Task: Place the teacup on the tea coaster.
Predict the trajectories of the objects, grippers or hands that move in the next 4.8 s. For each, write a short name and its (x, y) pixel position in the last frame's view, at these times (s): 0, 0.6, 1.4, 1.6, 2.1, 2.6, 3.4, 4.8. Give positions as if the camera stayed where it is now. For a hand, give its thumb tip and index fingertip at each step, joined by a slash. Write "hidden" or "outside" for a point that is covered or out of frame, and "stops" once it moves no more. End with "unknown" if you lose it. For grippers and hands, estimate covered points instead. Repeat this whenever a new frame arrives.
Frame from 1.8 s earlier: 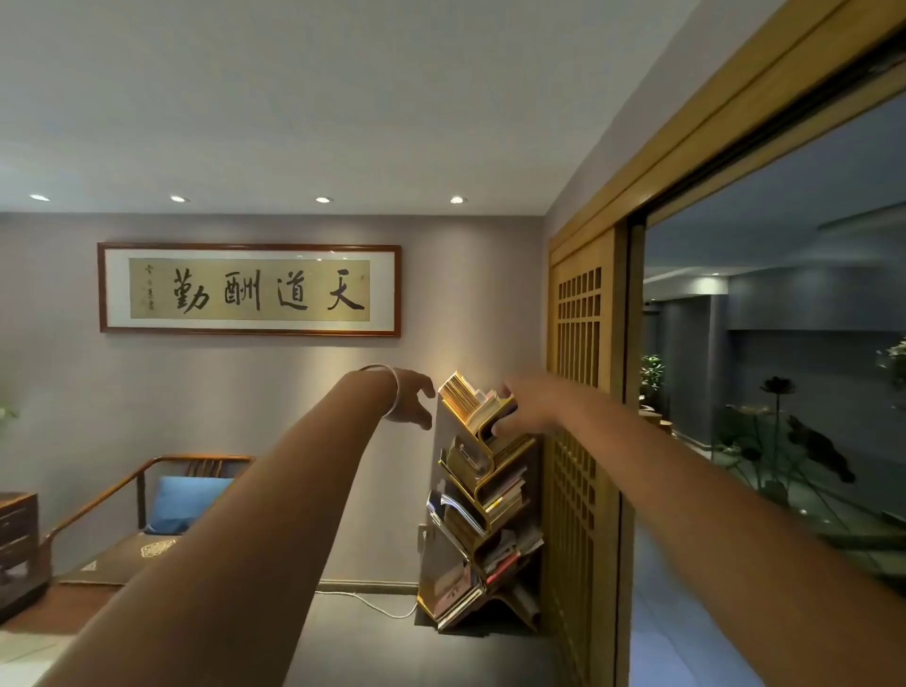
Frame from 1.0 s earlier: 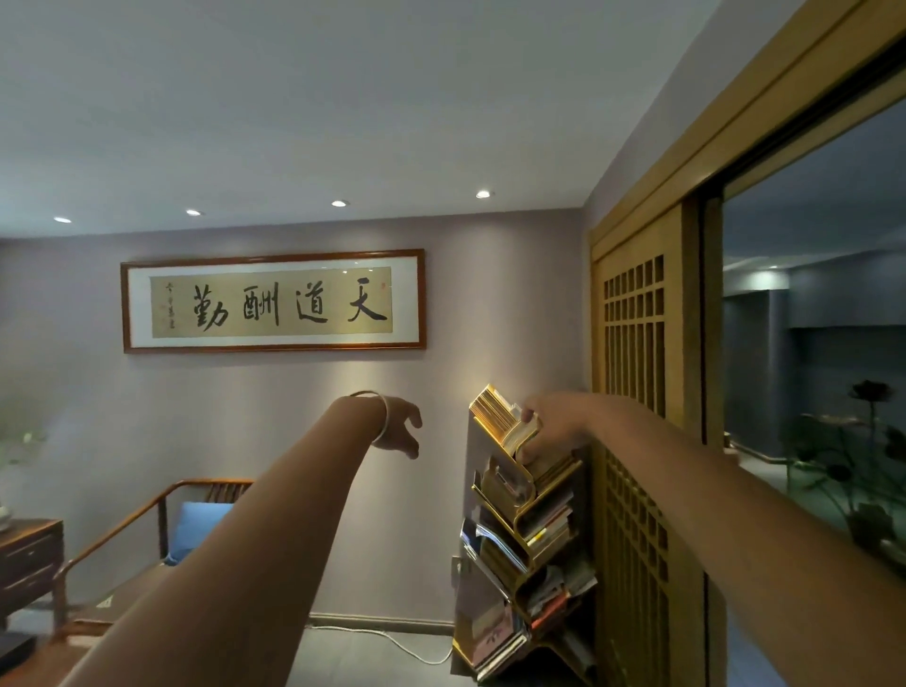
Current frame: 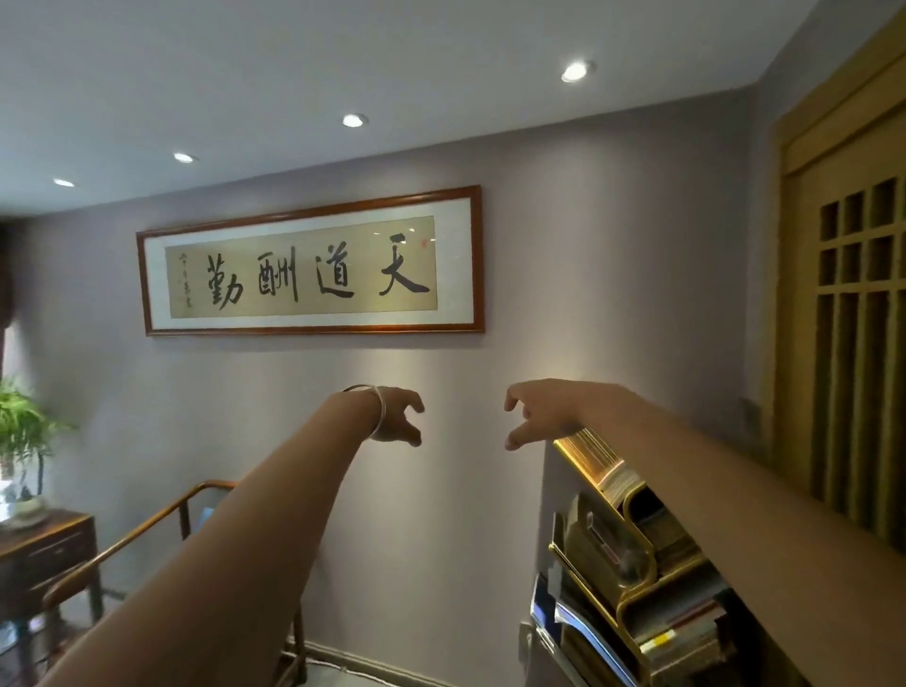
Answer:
left hand: (420, 438)/(419, 408) (329, 418)/(326, 399) (206, 403)/(197, 390) (161, 403)/(147, 393) (31, 435)/(1, 428) outside outside outside
right hand: (503, 443)/(505, 406) (387, 415)/(386, 393) (257, 393)/(252, 379) (215, 392)/(206, 379) (97, 430)/(75, 420) outside outside outside

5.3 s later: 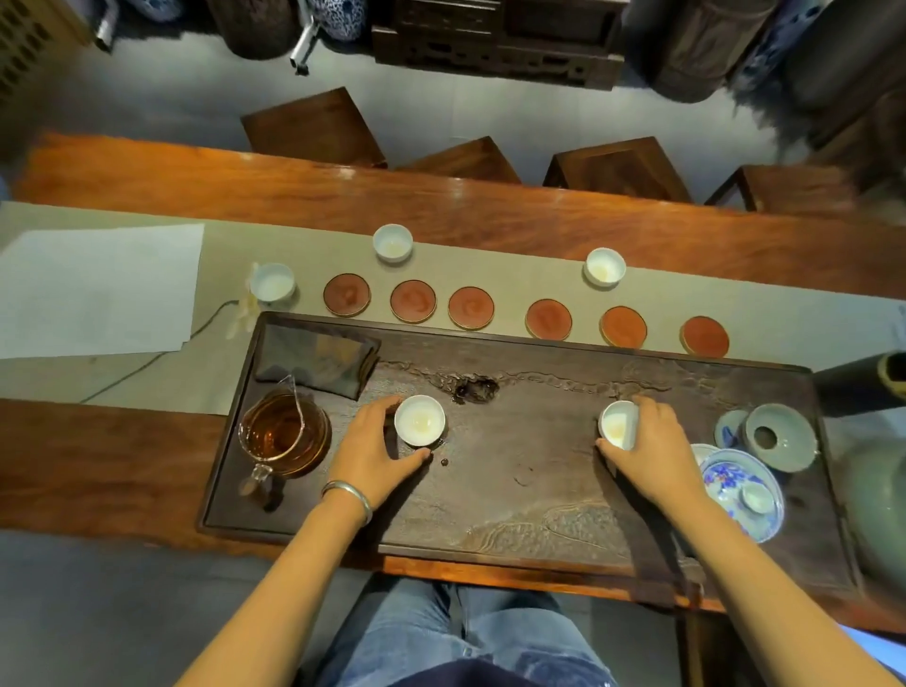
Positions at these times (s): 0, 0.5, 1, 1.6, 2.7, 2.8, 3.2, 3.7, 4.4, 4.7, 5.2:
small white teacup: (419, 421) (420, 418) (394, 301) (345, 283) stops
small white teacup: (619, 424) (619, 421) (536, 328) (430, 287) (408, 292) stops
small white teacup: (272, 283) (272, 283) (272, 283) (272, 283) (272, 283) (272, 283) (272, 283) (274, 282) (278, 286) (288, 260) (437, 250)
small white teacup: (392, 244) (392, 244) (392, 244) (392, 244) (392, 244) (392, 244) (392, 244) (392, 244) (394, 244) (419, 227) (532, 262)
left hand: (428, 454)/(401, 397) (433, 444)/(411, 394) (413, 326)/(386, 278) (360, 302)/(341, 270) (358, 305)/(339, 275) (359, 304)/(339, 274) (358, 297)/(323, 256) (296, 287)/(263, 262) (299, 293)/(265, 266) (311, 272)/(280, 239) (453, 269)/(435, 229)
right hand: (599, 447)/(633, 409) (599, 447)/(628, 409) (513, 354)/(537, 311) (414, 306)/(438, 269) (392, 308)/(416, 268) (392, 308)/(416, 268) (386, 289)/(422, 253) (368, 260)/(395, 224) (382, 260)/(405, 232) (409, 249)/(431, 218) (514, 279)/(542, 252)

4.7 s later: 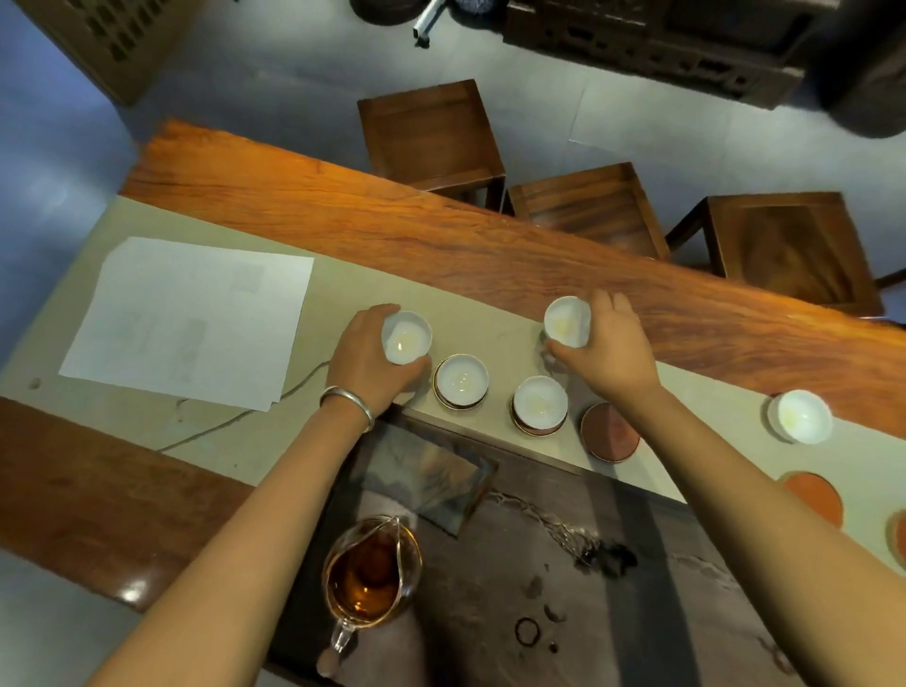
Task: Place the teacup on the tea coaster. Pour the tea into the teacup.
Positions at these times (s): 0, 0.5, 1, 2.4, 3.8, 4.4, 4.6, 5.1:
small white teacup: (405, 337) (597, 374) (630, 428) stops
small white teacup: (568, 322) (718, 413) (731, 469) stops
small white teacup: (801, 416) (801, 416) (801, 416) (801, 416) (820, 503) stops
left hand: (431, 361)/(400, 310) (616, 411)/(599, 345) (644, 462)/(631, 402) (667, 535)/(673, 505) (669, 540)/(676, 509) (543, 628)/(558, 592) outside/(453, 660) (348, 686)/(301, 621)
right hand: (550, 349)/(583, 311) (689, 431)/(733, 399) (707, 477)/(747, 448) (793, 447)/(841, 420) (793, 526)/(834, 485) (709, 538)/(733, 490) (529, 589)/(543, 520) (378, 636)/(392, 529)

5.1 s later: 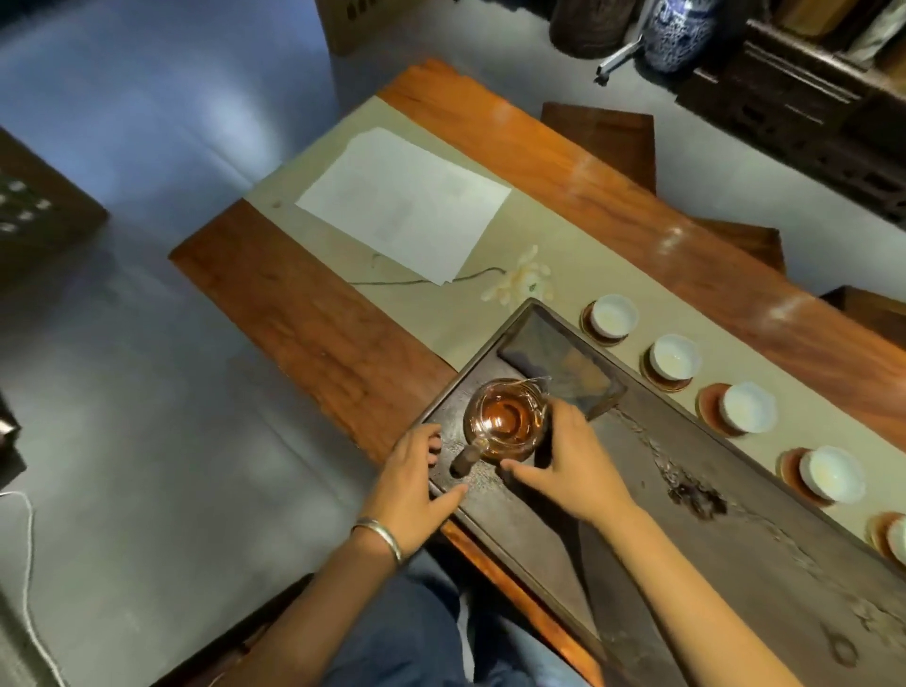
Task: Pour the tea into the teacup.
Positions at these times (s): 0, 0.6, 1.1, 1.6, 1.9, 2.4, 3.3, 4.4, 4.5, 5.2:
glass tea pitcher: (505, 419) (507, 417) (548, 391) (606, 338) (607, 322) (605, 310) stops
left hand: (471, 486)/(447, 427) (496, 460)/(484, 439) (527, 422)/(521, 404) (592, 362)/(575, 346) (598, 340)/(578, 326) (593, 323)/(580, 311) (598, 312)/(581, 301) (599, 307)/(585, 292) stops
right hand: (500, 465)/(530, 397) (480, 455)/(514, 390) (515, 426)/(561, 362) (559, 367)/(605, 318) (564, 354)/(603, 308) (560, 340)/(593, 299) (562, 335)/(589, 300) stops

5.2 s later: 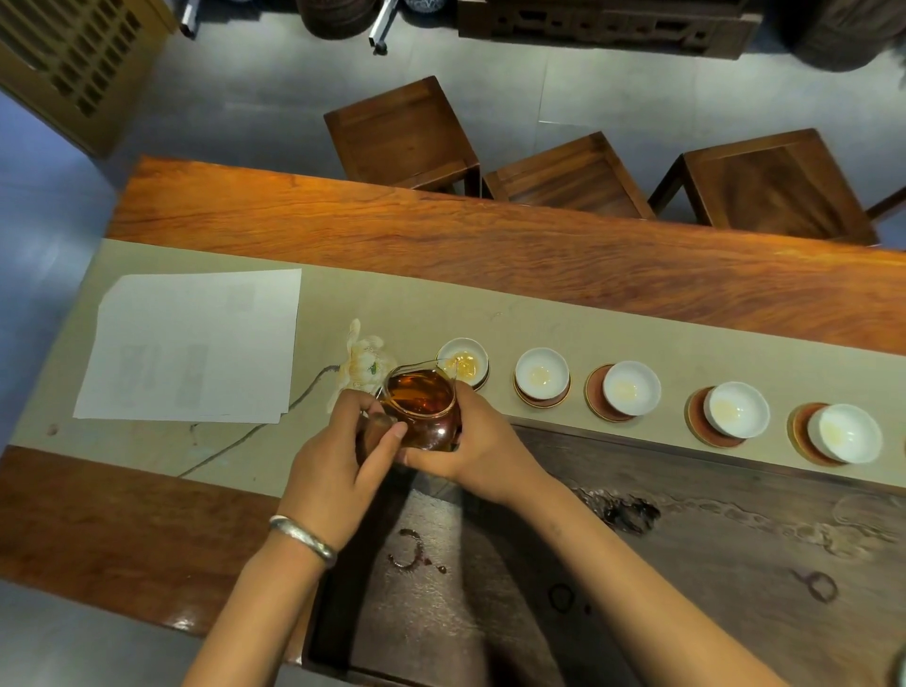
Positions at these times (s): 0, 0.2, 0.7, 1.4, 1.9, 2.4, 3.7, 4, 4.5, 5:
glass tea pitcher: (419, 407) (420, 407) (420, 406) (420, 404) (420, 405) (420, 404) (426, 406) (463, 408) (521, 430) (536, 428)
left hand: (403, 431)/(384, 414) (404, 432)/(384, 415) (404, 429)/(385, 416) (405, 429)/(386, 414) (408, 428)/(385, 412) (405, 427)/(385, 411) (410, 449)/(393, 434) (452, 460)/(435, 443) (521, 478)/(500, 456) (528, 468)/(514, 451)
right hand: (396, 448)/(414, 382) (396, 449)/(411, 384) (396, 450)/(407, 385) (399, 448)/(418, 383) (398, 447)/(419, 381) (396, 444)/(414, 379) (409, 451)/(434, 377) (448, 452)/(468, 373) (497, 480)/(532, 399) (509, 473)/(532, 405)

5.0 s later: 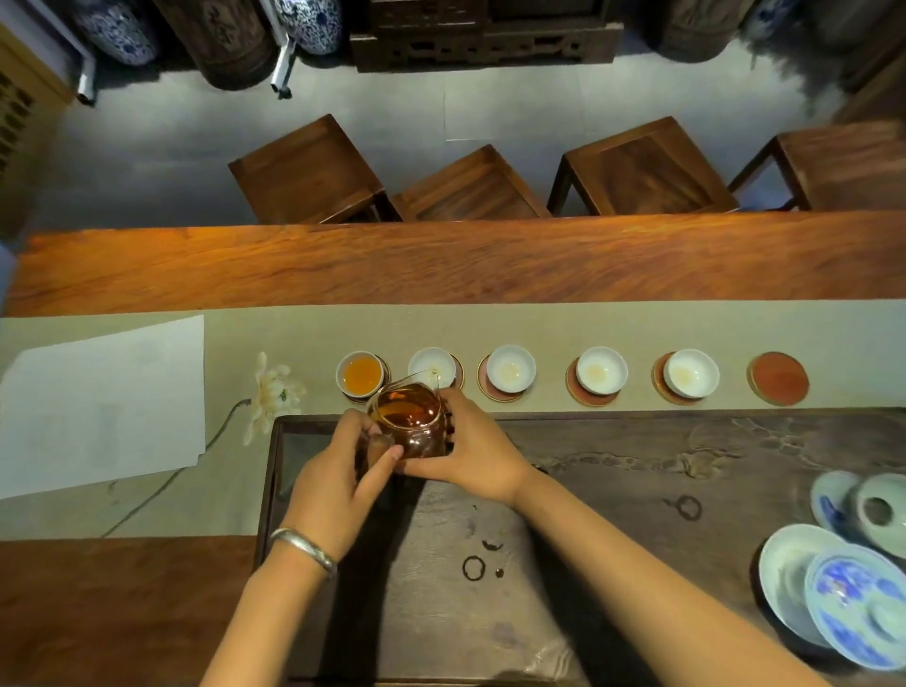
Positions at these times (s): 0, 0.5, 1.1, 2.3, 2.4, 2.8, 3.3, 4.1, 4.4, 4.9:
left hand: (401, 453)/(384, 440) (394, 449)/(377, 438) (394, 441)/(375, 428) (392, 436)/(373, 426) (392, 436)/(375, 425) (391, 434)/(376, 422) (394, 436)/(375, 424) (392, 431)/(374, 419) (393, 433)/(373, 420) (402, 458)/(385, 444)

